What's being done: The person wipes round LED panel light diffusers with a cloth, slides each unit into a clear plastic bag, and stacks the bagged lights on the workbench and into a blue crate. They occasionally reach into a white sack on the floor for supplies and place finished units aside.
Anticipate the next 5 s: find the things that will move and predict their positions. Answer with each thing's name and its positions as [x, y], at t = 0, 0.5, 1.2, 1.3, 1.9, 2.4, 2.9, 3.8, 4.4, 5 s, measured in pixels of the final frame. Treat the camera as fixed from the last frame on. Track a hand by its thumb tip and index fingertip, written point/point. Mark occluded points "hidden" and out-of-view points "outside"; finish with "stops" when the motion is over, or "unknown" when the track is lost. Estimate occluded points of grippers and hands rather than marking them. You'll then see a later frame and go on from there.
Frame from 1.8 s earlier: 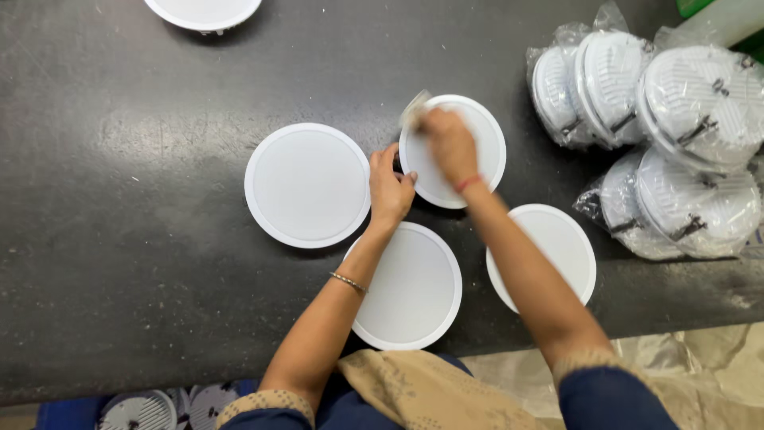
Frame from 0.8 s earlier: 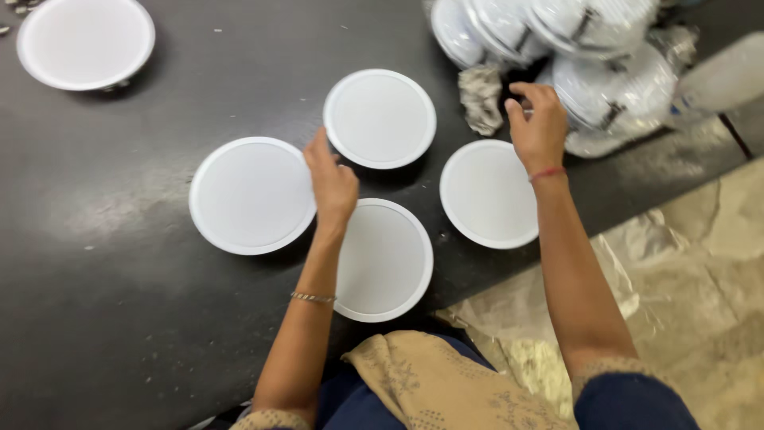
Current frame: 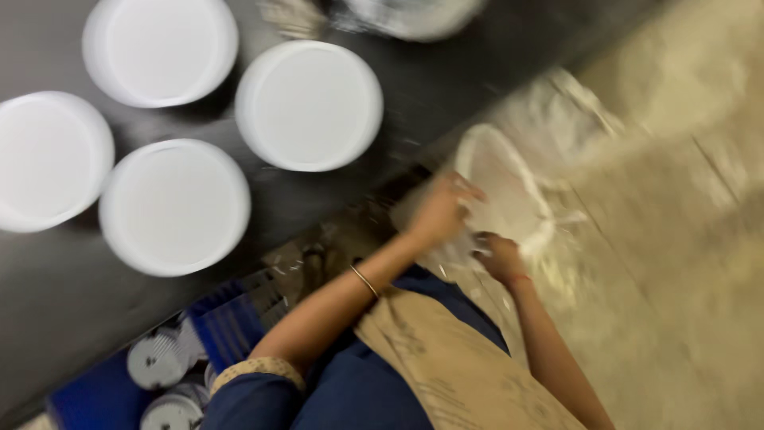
round white LED panel light: [42, 160] [42, 160] [42, 160] [42, 160] [42, 160] [42, 160] [42, 160] [42, 160] [42, 160] [64, 143]
clear plastic bag: hidden hidden hidden hidden [528, 119] [108, 116] outside outside outside outside
white woven sack with orange print: [483, 203] [490, 260] [531, 252] [516, 233] [460, 201] [460, 201] hidden hidden hidden hidden
left hand: [467, 215]/[483, 196] [473, 256]/[495, 227] [493, 225]/[493, 174] [480, 210]/[478, 165] [443, 175]/[406, 89] outside/[1, 206] outside outside outside outside
right hand: [465, 249]/[470, 232] [487, 288]/[486, 286] [480, 247]/[496, 241] [491, 228]/[501, 222] [662, 149]/[680, 138] [238, 13]/[240, 4] [31, 147]/[54, 157] outside [18, 172]/[17, 153] [148, 116]/[90, 123]

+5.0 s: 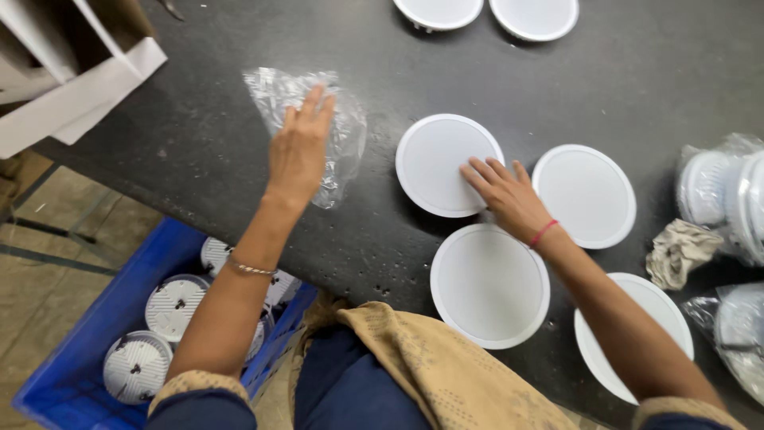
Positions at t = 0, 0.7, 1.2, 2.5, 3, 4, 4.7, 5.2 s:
round white LED panel light: [450, 165] [441, 191] [380, 208] [400, 180] [387, 159] [360, 172] [346, 155] [363, 229]
clear plastic bag: [310, 129] [321, 135] [303, 156] [353, 105] [339, 98] [352, 159] [350, 159] [371, 209]
left hand: [312, 129]/[326, 94] [364, 155]/[371, 130] [366, 182]/[376, 156] [343, 183]/[343, 164] [331, 177]/[329, 174] [444, 155]/[439, 157] [341, 198]/[364, 173] [320, 183]/[312, 191]
right hand: [495, 198]/[468, 167] [506, 174]/[495, 181] [433, 191]/[421, 196] [450, 191]/[436, 192] [440, 164]/[426, 165] [426, 167]/[415, 167] [397, 166]/[390, 161] [433, 182]/[416, 171]

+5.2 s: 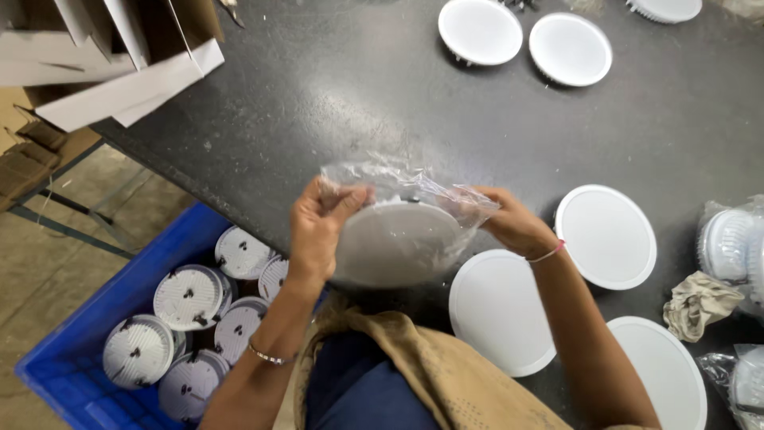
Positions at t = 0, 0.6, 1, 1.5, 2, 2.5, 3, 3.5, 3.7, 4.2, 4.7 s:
round white LED panel light: [396, 241] [397, 282] [405, 284] [412, 279] [406, 289] [424, 301] [414, 297] [423, 302] [422, 274] outside hidden
clear plastic bag: [402, 223] [404, 264] [412, 264] [411, 264] [409, 272] [425, 281] [413, 285] [422, 292] [423, 267] outside hidden
left hand: [360, 192]/[351, 198] [368, 222]/[365, 217] [369, 222]/[369, 220] [371, 212]/[370, 211] [385, 234]/[375, 230] [443, 332]/[431, 271] [422, 258]/[425, 239] [376, 268]/[409, 254] [353, 231]/[347, 201] [321, 196]/[320, 182] [521, 363]/[534, 343]
right hand: [464, 205]/[447, 193] [444, 234]/[416, 236] [472, 223]/[463, 211] [450, 257]/[425, 233] [421, 262]/[412, 254] [428, 242]/[424, 260] [427, 250]/[416, 260] [425, 279]/[415, 260] [439, 249]/[434, 231] outside outside

